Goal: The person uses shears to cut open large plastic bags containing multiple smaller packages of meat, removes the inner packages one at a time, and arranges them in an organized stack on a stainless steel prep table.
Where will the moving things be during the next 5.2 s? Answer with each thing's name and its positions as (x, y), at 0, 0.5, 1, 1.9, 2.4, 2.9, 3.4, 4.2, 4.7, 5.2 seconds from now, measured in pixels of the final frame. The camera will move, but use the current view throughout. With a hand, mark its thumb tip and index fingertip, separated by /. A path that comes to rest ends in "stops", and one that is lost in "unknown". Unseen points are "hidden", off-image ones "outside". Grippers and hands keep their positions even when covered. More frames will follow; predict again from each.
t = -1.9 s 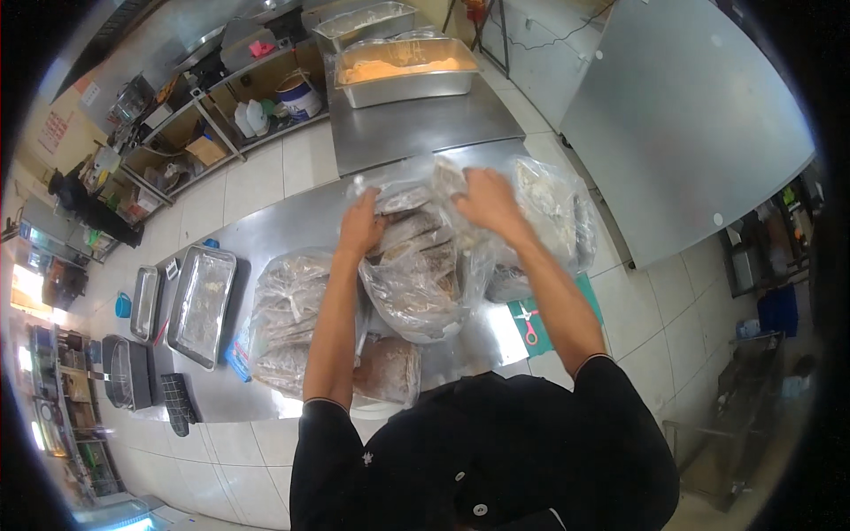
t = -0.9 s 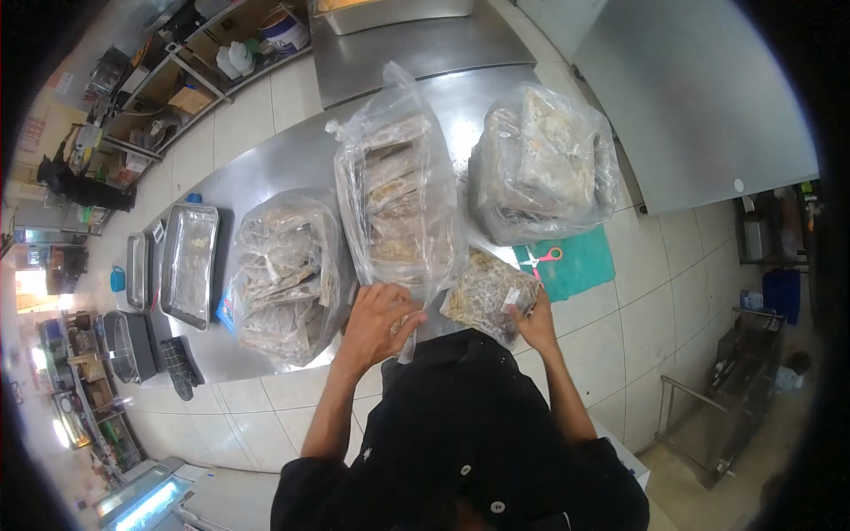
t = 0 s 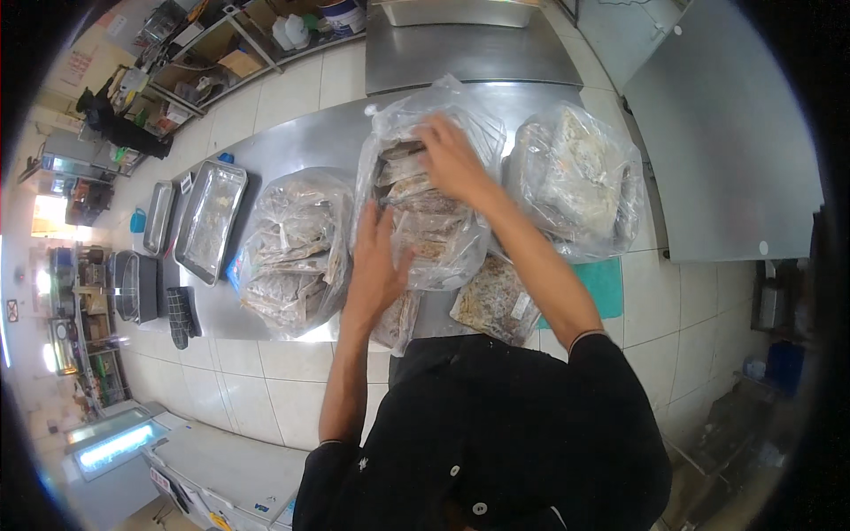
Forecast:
large open clear bag of brown meat packages: (428, 192) (422, 190) (427, 187) (425, 185) (423, 185) (418, 180) (422, 175) (417, 171) (419, 170) (429, 165)
left hand: (411, 249)/(387, 210) (411, 180)/(406, 153) (418, 172)/(400, 147) (425, 178)/(408, 163) (419, 185)/(409, 164) (417, 182)/(402, 165) (446, 227)/(429, 202) (465, 254)/(437, 218) (472, 250)/(458, 216) (481, 248)/(459, 210)
right hand: (419, 158)/(415, 133) (432, 124)/(424, 116) (430, 147)/(427, 117) (448, 134)/(427, 117) (443, 130)/(425, 116) (444, 168)/(438, 142) (450, 183)/(446, 164) (457, 195)/(443, 176) (467, 197)/(446, 175) (476, 199)/(453, 175)

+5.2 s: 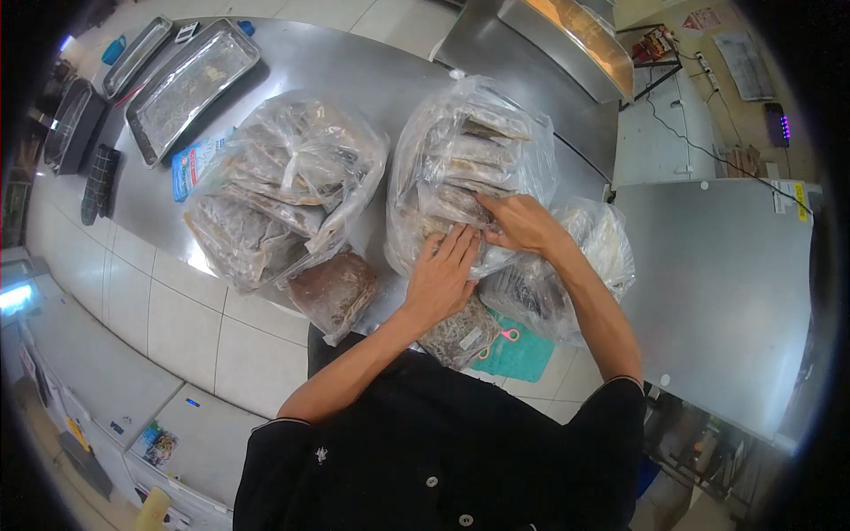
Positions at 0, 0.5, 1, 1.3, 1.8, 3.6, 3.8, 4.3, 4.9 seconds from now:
large open clear bag of brown meat packages: (470, 175) (467, 167) (459, 163) (458, 159) (461, 165) (468, 167) (465, 172) stops
left hand: (474, 282)/(476, 238) (474, 278)/(475, 237) (474, 271)/(471, 238) (477, 270)/(476, 238) (474, 270)/(477, 239) (437, 269)/(443, 251) (432, 272)/(442, 254) (433, 289)/(441, 277) (437, 273)/(425, 252)
right hand: (491, 234)/(482, 197) (482, 201)/(500, 194) (501, 194)/(516, 192) (500, 196)/(507, 193) (510, 203)/(501, 193) (501, 221)/(501, 210) (490, 232)/(498, 218) (485, 243)/(491, 223) (486, 249)/(499, 222)

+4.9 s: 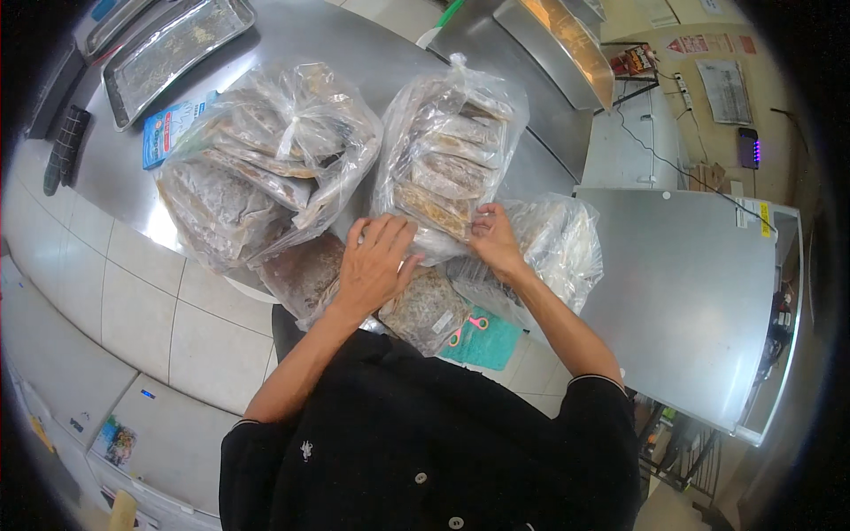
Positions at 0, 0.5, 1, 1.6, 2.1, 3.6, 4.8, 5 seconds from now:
left hand: (421, 257)/(411, 235) (414, 235)/(414, 225) (404, 239)/(415, 227) (387, 183)/(382, 159) (380, 159)/(370, 140) (413, 254)/(422, 231) (423, 256)/(443, 232) (428, 255)/(438, 228)
right hand: (461, 237)/(475, 212) (453, 234)/(473, 205) (442, 226)/(481, 193) (442, 232)/(482, 183) (444, 229)/(502, 192) (456, 243)/(471, 182) (450, 228)/(473, 195) (456, 223)/(482, 196)

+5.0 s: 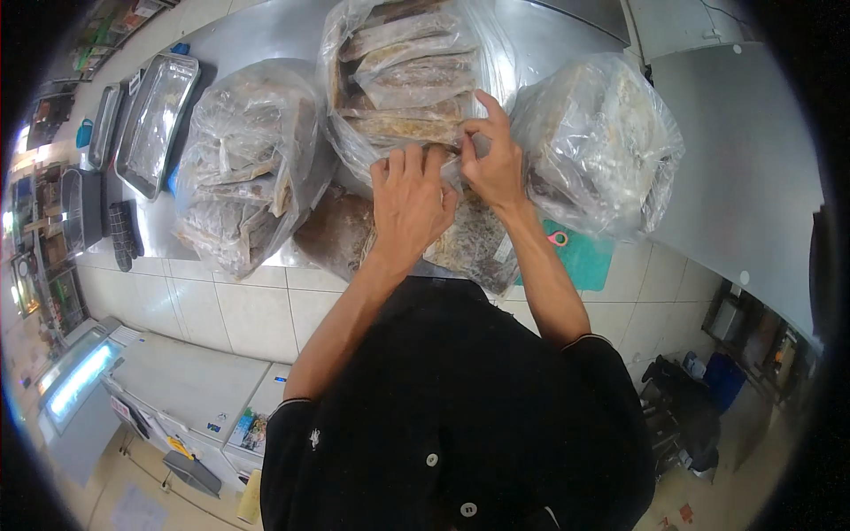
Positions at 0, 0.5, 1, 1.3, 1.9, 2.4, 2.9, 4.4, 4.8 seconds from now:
left hand: (442, 184)/(440, 150) (439, 187)/(433, 150) (436, 194)/(441, 154) (438, 197)/(430, 156) (414, 204)/(406, 162) (387, 211)/(392, 173) (408, 203)/(411, 170) (404, 211)/(414, 183) (401, 214)/(415, 182)
right hand: (468, 136)/(474, 95) (471, 148)/(461, 87) (464, 147)/(465, 97) (465, 145)/(471, 106) (462, 184)/(471, 148) (460, 223)/(450, 196) (460, 186)/(455, 180) (458, 153)/(449, 167) (460, 157)/(458, 182)

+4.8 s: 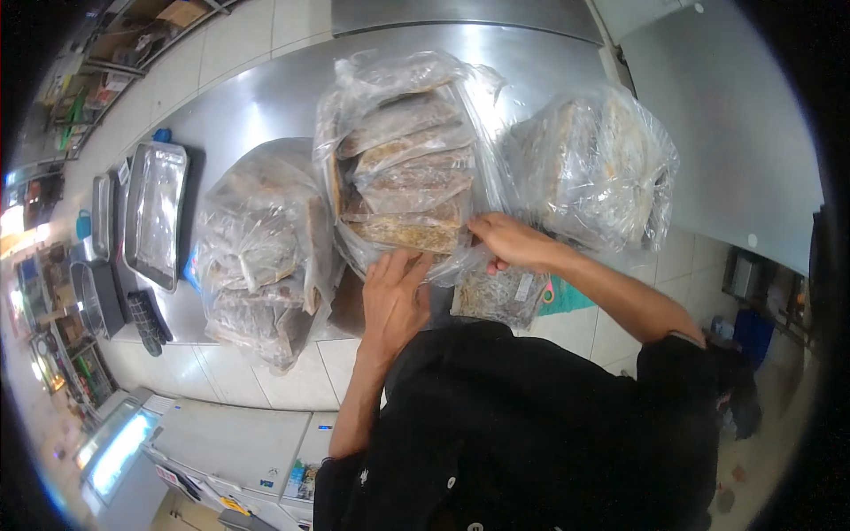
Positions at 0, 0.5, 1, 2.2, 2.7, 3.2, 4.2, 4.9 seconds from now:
large open clear bag of brown meat packages: (409, 169) (407, 163) (410, 157) (408, 126) (407, 133) stops
left hand: (421, 288)/(429, 257) (381, 292)/(380, 280) (373, 259)/(361, 263) (408, 249)/(406, 232) (408, 257)/(405, 235) (402, 258)/(401, 239) (414, 235)/(384, 225) (412, 241)/(381, 217)
right hand: (465, 223)/(467, 243) (464, 247)/(451, 224) (407, 249)/(405, 221) (454, 181)/(421, 186) (436, 214)/(412, 203) (427, 222)/(428, 207) (421, 226)/(418, 213) (424, 223)/(421, 215)

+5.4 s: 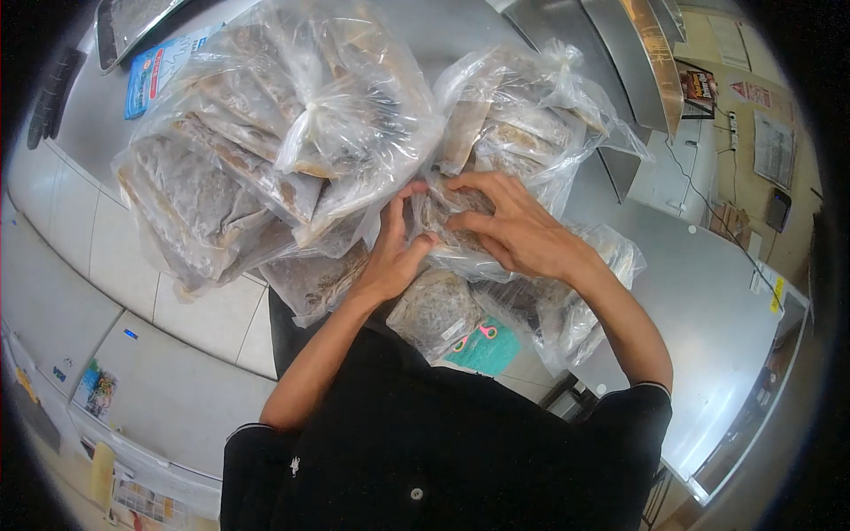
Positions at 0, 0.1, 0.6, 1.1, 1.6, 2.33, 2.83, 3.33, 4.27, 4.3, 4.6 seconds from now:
large open clear bag of brown meat packages: (507, 153) (506, 153) (506, 152) (513, 158) (503, 156) (485, 151) (475, 157) (465, 151) (466, 151) (464, 152) (454, 145)
left hand: (431, 239)/(419, 186) (432, 238)/(416, 181) (426, 265)/(412, 211) (422, 257)/(418, 243) (440, 281)/(443, 250) (415, 248)/(416, 246) (389, 248)/(387, 239) (374, 246)/(364, 225) (446, 216)/(438, 179) (447, 207)/(436, 172) (424, 193)/(394, 155)
right hand: (481, 239)/(455, 227) (481, 241)/(456, 228) (473, 227)/(475, 220) (490, 248)/(509, 229) (485, 289)/(516, 253) (483, 258)/(501, 245) (435, 276)/(466, 260) (426, 295)/(451, 276) (497, 232)/(497, 213) (498, 230)/(496, 211) (501, 219)/(488, 210)

